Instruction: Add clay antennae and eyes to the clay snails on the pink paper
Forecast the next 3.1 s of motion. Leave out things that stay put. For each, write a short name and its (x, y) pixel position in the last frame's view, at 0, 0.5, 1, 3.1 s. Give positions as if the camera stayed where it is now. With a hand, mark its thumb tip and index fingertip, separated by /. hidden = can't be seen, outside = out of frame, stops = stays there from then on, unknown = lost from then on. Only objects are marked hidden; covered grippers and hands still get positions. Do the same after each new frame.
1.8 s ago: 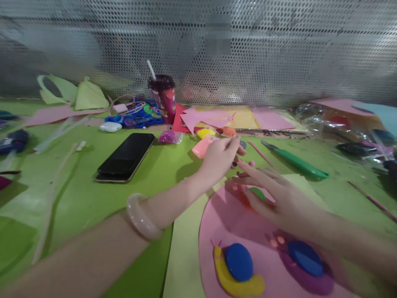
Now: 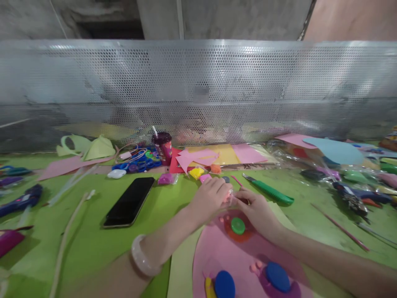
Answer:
salmon-pink clay in plastic packet: (228, 197) (232, 198) (231, 199) (200, 191)
right hand: (233, 197)/(229, 204) (233, 197)/(231, 204) (231, 196)/(231, 206) (237, 187)/(238, 200)

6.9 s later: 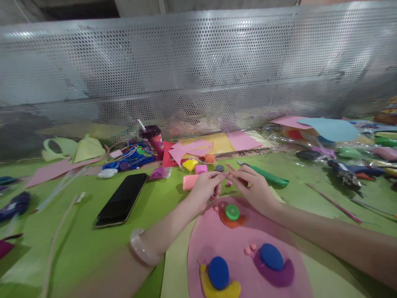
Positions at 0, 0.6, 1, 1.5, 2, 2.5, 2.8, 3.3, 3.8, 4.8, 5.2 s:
salmon-pink clay in plastic packet: (190, 181) (198, 177) (199, 180) (214, 184) (220, 188) (218, 186) (218, 186) (206, 176) (191, 179) stops
left hand: (227, 171)/(227, 181) (207, 177)/(205, 168) (208, 190)/(206, 174) (225, 196)/(223, 174) (229, 198)/(229, 174) (231, 198)/(226, 169) (230, 198)/(226, 169) (215, 175)/(210, 167) (228, 173)/(232, 178) stops
right hand: (232, 177)/(226, 178) (231, 179)/(228, 178) (230, 181)/(223, 180) (228, 184)/(224, 183) (228, 187)/(223, 187) (228, 186)/(228, 189) (228, 186)/(225, 190) (232, 178)/(229, 175) (232, 178)/(228, 176) (235, 177)/(225, 169) (234, 176)/(227, 173)

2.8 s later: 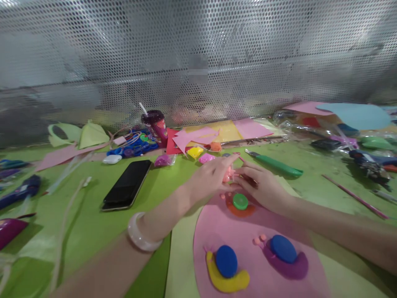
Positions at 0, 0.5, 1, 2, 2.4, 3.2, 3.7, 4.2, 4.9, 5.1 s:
salmon-pink clay in plastic packet: (228, 175) (214, 164) (197, 166) stops
left hand: (239, 188)/(236, 157) (222, 163)/(217, 155) (238, 162)/(241, 167) (242, 162)/(241, 164) (242, 162)/(242, 164) (239, 160)/(237, 162) stops
right hand: (237, 176)/(233, 179) (242, 166)/(238, 164) (242, 167)/(237, 165) (245, 166)/(234, 157) (245, 165)/(236, 161) (243, 164)/(241, 164) (244, 164)/(237, 162) (244, 163)/(235, 158) (245, 163)/(233, 157) (246, 162)/(237, 159)

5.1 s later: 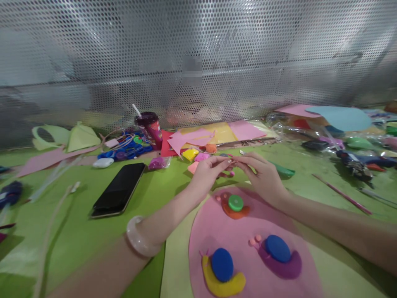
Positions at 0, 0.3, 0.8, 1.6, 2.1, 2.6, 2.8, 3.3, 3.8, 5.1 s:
small pink clay ball: hidden hidden hidden (233, 164) (236, 168) (237, 171) (225, 201) (209, 223) (211, 225) hidden
right hand: (240, 163)/(231, 160) (237, 165)/(235, 166) (240, 162)/(231, 158) (236, 166)/(235, 167) (236, 167)/(238, 169) (235, 173)/(236, 174) (229, 196)/(224, 198) (213, 219)/(207, 229) (218, 223)/(210, 227) (210, 235)/(201, 249)

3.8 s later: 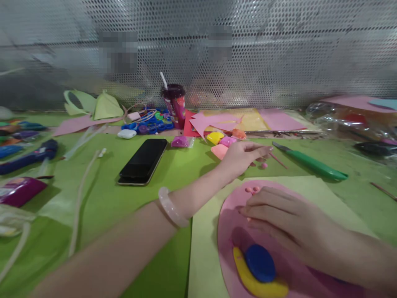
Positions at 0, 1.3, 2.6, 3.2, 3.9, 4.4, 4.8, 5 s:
small pink clay ball: (248, 219) hidden hidden (242, 239) stops
small pink clay ball: hidden hidden hidden (268, 149) hidden hidden (231, 221) (232, 234)
left hand: (273, 148)/(272, 152) (270, 151)/(271, 152) (267, 142)/(269, 151) (276, 144)/(282, 159) (250, 132)/(265, 146) (251, 132)/(266, 146) stops
right hand: (259, 219)/(245, 221) (245, 229)/(233, 241) unknown

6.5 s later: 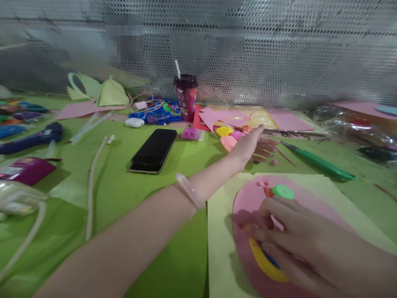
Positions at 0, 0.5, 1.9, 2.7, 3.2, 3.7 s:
salmon-pink clay in plastic packet: (228, 143) hidden (237, 139) (255, 151) (258, 155) (272, 160)
left hand: (263, 125)/(279, 143) (256, 124)/(258, 127) (247, 144)/(247, 141) (265, 155)/(261, 157) (268, 160)/(263, 163) (272, 165)/(269, 164)
right hand: (267, 237)/(269, 252) (290, 148)/(273, 148) (286, 157)/(278, 153) (307, 157)/(281, 152) (301, 163)/(280, 160) (301, 166)/(283, 168)

